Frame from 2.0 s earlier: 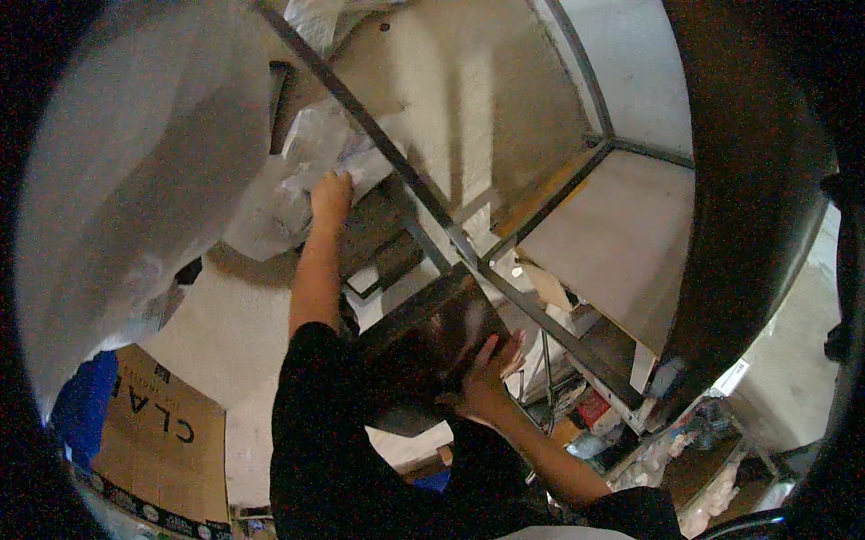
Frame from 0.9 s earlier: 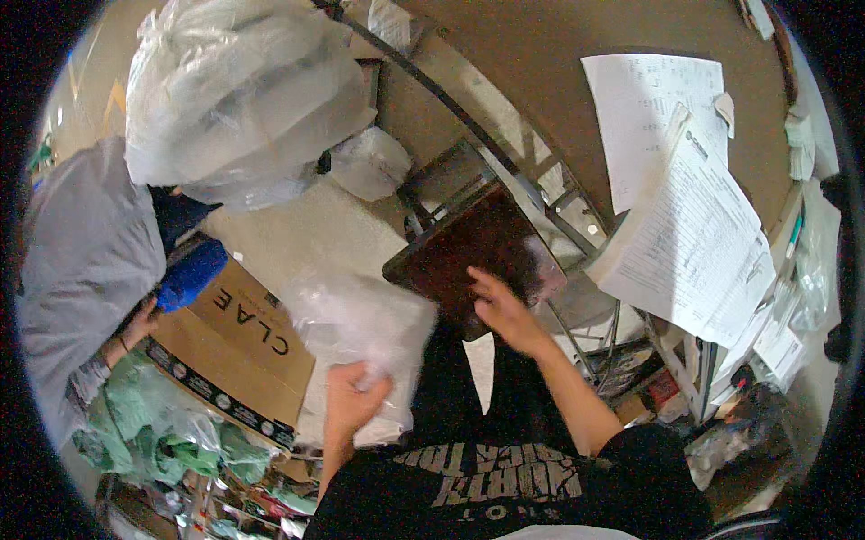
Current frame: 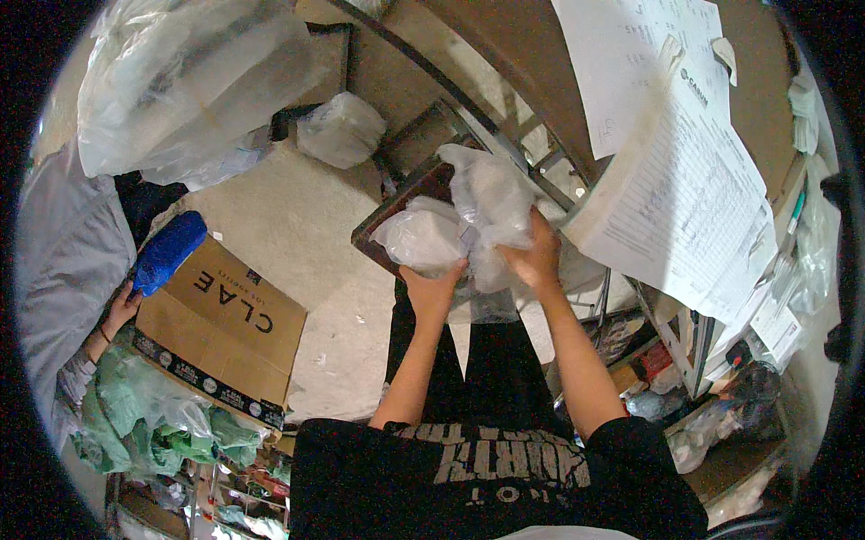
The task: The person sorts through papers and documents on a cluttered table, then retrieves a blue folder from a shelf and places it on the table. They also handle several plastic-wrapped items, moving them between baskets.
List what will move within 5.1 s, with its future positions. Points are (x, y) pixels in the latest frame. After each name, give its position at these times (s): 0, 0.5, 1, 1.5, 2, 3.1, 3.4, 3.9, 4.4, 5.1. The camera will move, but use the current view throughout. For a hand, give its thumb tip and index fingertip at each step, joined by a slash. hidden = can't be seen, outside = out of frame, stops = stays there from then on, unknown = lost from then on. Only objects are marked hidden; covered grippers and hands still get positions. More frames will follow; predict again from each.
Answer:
clear plastic bag of white pieces: (424, 236) (430, 244) (430, 254) (428, 257) (415, 261) (405, 274) (404, 274) (402, 273) (396, 285) hidden
knotted plastic bag with blue writing: (492, 209) (522, 212) (497, 238) (493, 263) (494, 265) (487, 255) (489, 253) (488, 249) (478, 252) (459, 246)
left hand: (461, 263)/(408, 258) (445, 256)/(392, 254) (444, 265)/(394, 258) (405, 271)/(400, 267) (383, 263)/(383, 254) (404, 291)/(376, 269) (402, 291)/(376, 270) (400, 292)/(376, 270) (346, 301)/(353, 274) unknown
right hand: (496, 250)/(520, 208) (531, 250)/(542, 223) (519, 252)/(528, 228) (516, 243)/(525, 220) (513, 246)/(518, 223) (509, 253)/(516, 228) (509, 251)/(518, 222) (507, 250)/(516, 221) (497, 245)/(515, 217) (479, 243)/(490, 220)

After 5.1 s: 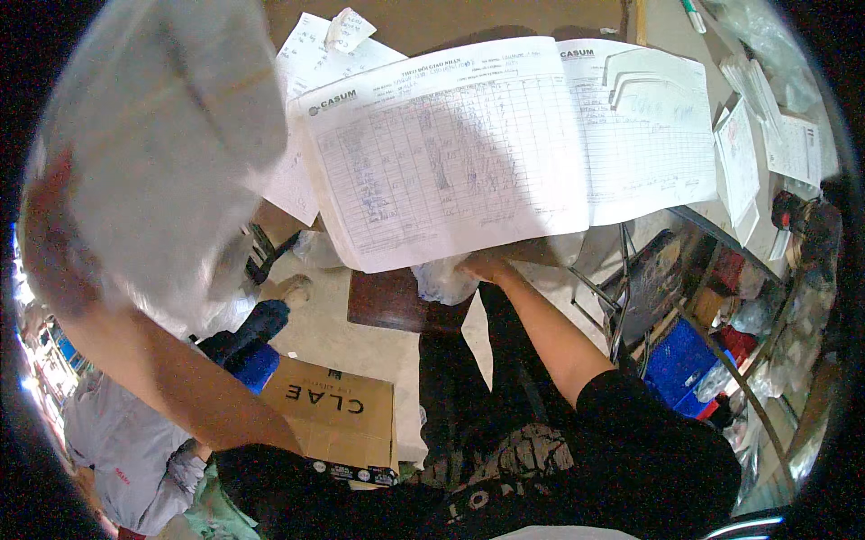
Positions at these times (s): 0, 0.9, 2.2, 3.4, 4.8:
clear plastic bag of white pieces: (162, 148) (272, 91) (310, 32) (360, 13) (360, 13)
knotted plastic bag with blue writing: (443, 279) (446, 285) (473, 300) outside outside
handwritten sheet of paper: (308, 94) (308, 94) (308, 94) (312, 74) (253, 136)
left hand: (59, 183)/(71, 156) (257, 3)/outside (269, 0)/outside (268, 91)/(269, 46) (312, 174)/(288, 136)
right hand: (454, 269)/(461, 243) (456, 265)/(459, 240) (521, 317)/(503, 250) (551, 16)/(560, 2) (569, 5)/outside

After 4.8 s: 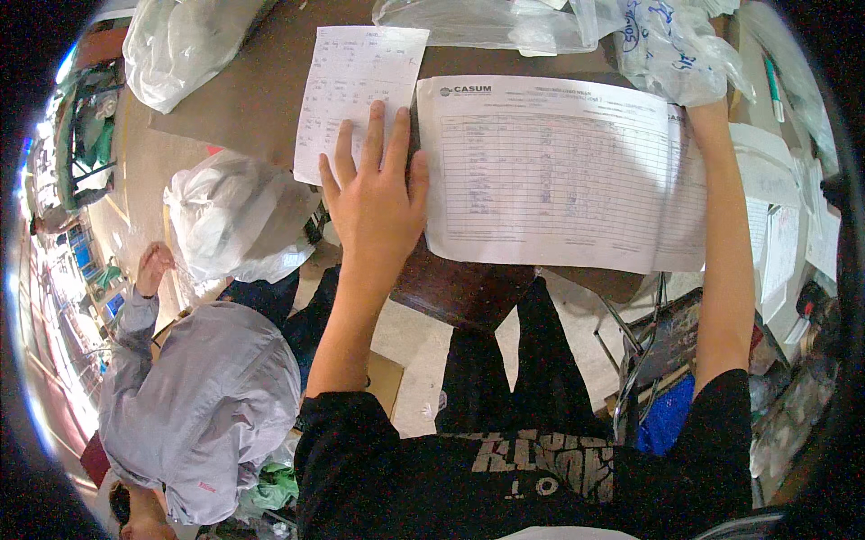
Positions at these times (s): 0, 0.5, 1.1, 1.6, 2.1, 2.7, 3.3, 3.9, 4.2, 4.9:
knotted plastic bag with blue writing: (672, 51) (674, 50) (673, 47) (681, 43) (731, 57) (778, 64) (755, 68) (655, 34) (647, 23) (634, 22)
translucent plastic bag of white pieces: (366, 221) (366, 221) (366, 221) (366, 221) (366, 221) (376, 218) (378, 225) (357, 257) (359, 369) outside
left hand: (417, 157)/(402, 113) (429, 161)/(407, 115) (437, 166)/(406, 120) (420, 193)/(394, 158) (398, 247)/(383, 238) (401, 205)/(395, 204) (355, 234)/(362, 236) (324, 282)/(329, 268) (287, 354)/(284, 330) outside
right hand: (674, 63)/(678, 47) (678, 61)/(682, 45) (676, 61)/(682, 44) (692, 64)/(695, 49) (739, 88)/(740, 79) (777, 83)/(778, 75) (752, 94)/(753, 86) (653, 78)/(667, 64) (637, 63)/(644, 66) (628, 73)/(633, 65)

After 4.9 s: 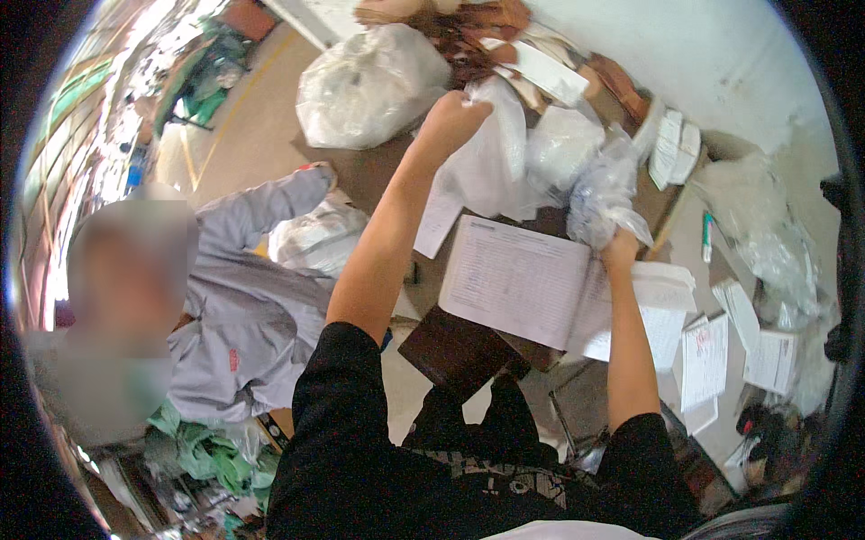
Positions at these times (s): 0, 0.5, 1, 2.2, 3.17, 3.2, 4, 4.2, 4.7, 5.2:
translucent plastic bag of white pieces: (484, 151) (476, 142) (504, 136) (501, 169) (501, 169) (501, 169) (501, 169) (501, 169) hidden hidden
worn black folding chair: (574, 491) (574, 491) (574, 491) (574, 491) (574, 491) (574, 491) (574, 491) (569, 497) (543, 502) (631, 490)
wide wood-edged desk drawer: hidden hidden (674, 419) (631, 381) (638, 366) (640, 364) (645, 329) stops
left hand: (481, 113)/(466, 100) (519, 198)/(490, 159) (511, 178)/(498, 138) (545, 297)/(558, 276) (537, 279)/(549, 264) (537, 278)/(550, 264) (527, 433)/(523, 428) (561, 482)/(557, 466) (479, 477)/(474, 461) (469, 482)/(471, 461)
right hand: (600, 232)/(607, 226) (597, 237)/(608, 219) (589, 204)/(593, 218) (626, 373)/(622, 376) (625, 368)/(625, 361) (628, 363)/(629, 356) (551, 533)/(545, 538) (555, 530)/(543, 522) (551, 522)/(546, 517) (628, 503)/(624, 495)

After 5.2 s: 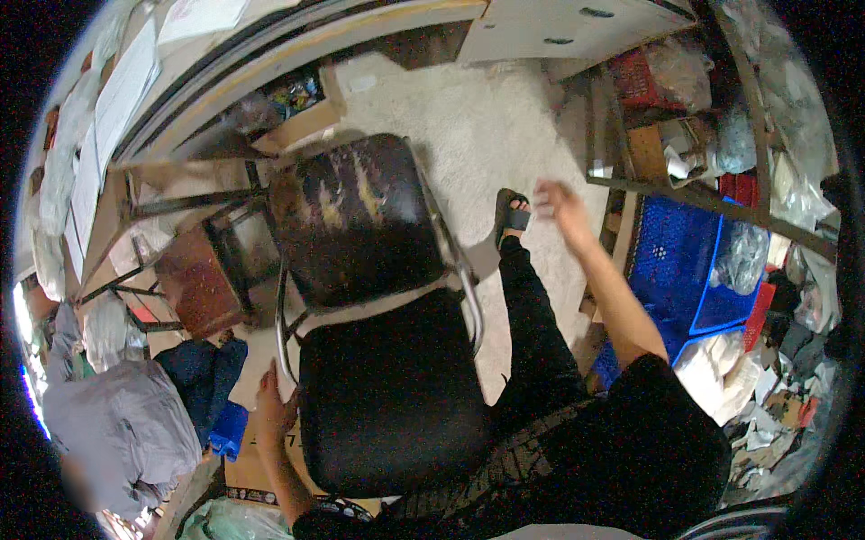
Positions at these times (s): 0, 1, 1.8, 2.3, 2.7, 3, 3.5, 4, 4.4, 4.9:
small wood-edged desk drawer: (588, 16) (567, 75) (582, 93) stops
stack of blue notebooks: hidden (565, 52) (580, 48) (592, 49) (584, 57) (582, 62) (574, 57) stops
left hand: (297, 385)/(272, 361) (461, 307)/(432, 275) (464, 223)/(451, 201) (554, 52)/(541, 39) (545, 67)/(536, 61) (545, 74)/(538, 62) (551, 81)/(556, 63) (555, 81)/(562, 60) (566, 79)/(562, 58) (569, 55)/(556, 28)
right hand: (547, 182)/(537, 185) (569, 88)/(567, 93) (563, 62)/(565, 41) (583, 55)/(577, 38) (576, 71)/(568, 47) (580, 90)/(567, 59) (590, 62)/(578, 46) (596, 45)/(585, 42) (595, 47)/(584, 38) (611, 56)/(597, 36)

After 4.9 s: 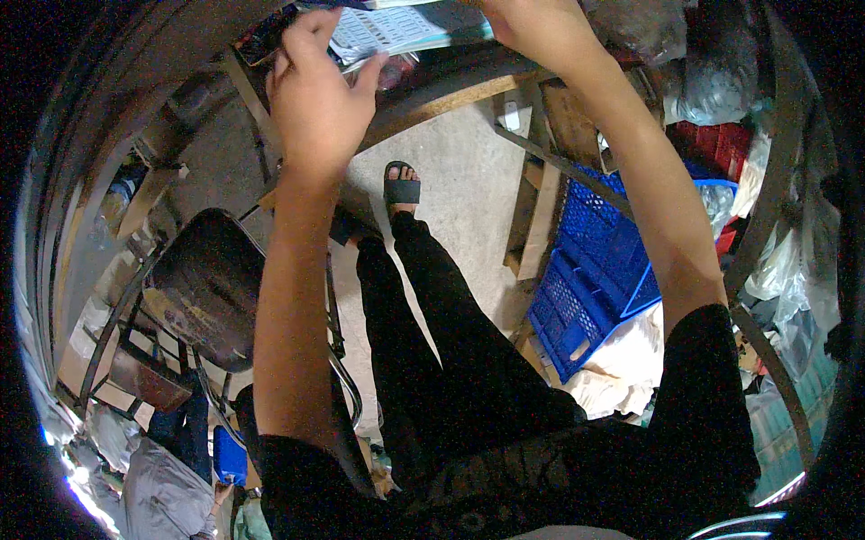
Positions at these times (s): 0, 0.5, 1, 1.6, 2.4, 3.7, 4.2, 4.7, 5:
stack of blue notebooks: (406, 24) (396, 33) (387, 46) (398, 29) (405, 34) (401, 31) (410, 42) (407, 43) (401, 43)
left hand: (380, 44)/(337, 3) (339, 32)/(326, 43) (350, 23)/(327, 11) (381, 59)/(339, 35) (370, 75)/(349, 41) (341, 70)/(357, 34) (334, 87)/(355, 54) (365, 67)/(369, 27) (334, 64)/(355, 28)
right hand: (490, 9)/outside (466, 22)/outside outside (448, 45)/(447, 9) outside (499, 13)/outside (500, 15)/outside (491, 13)/outside (485, 27)/(457, 0)

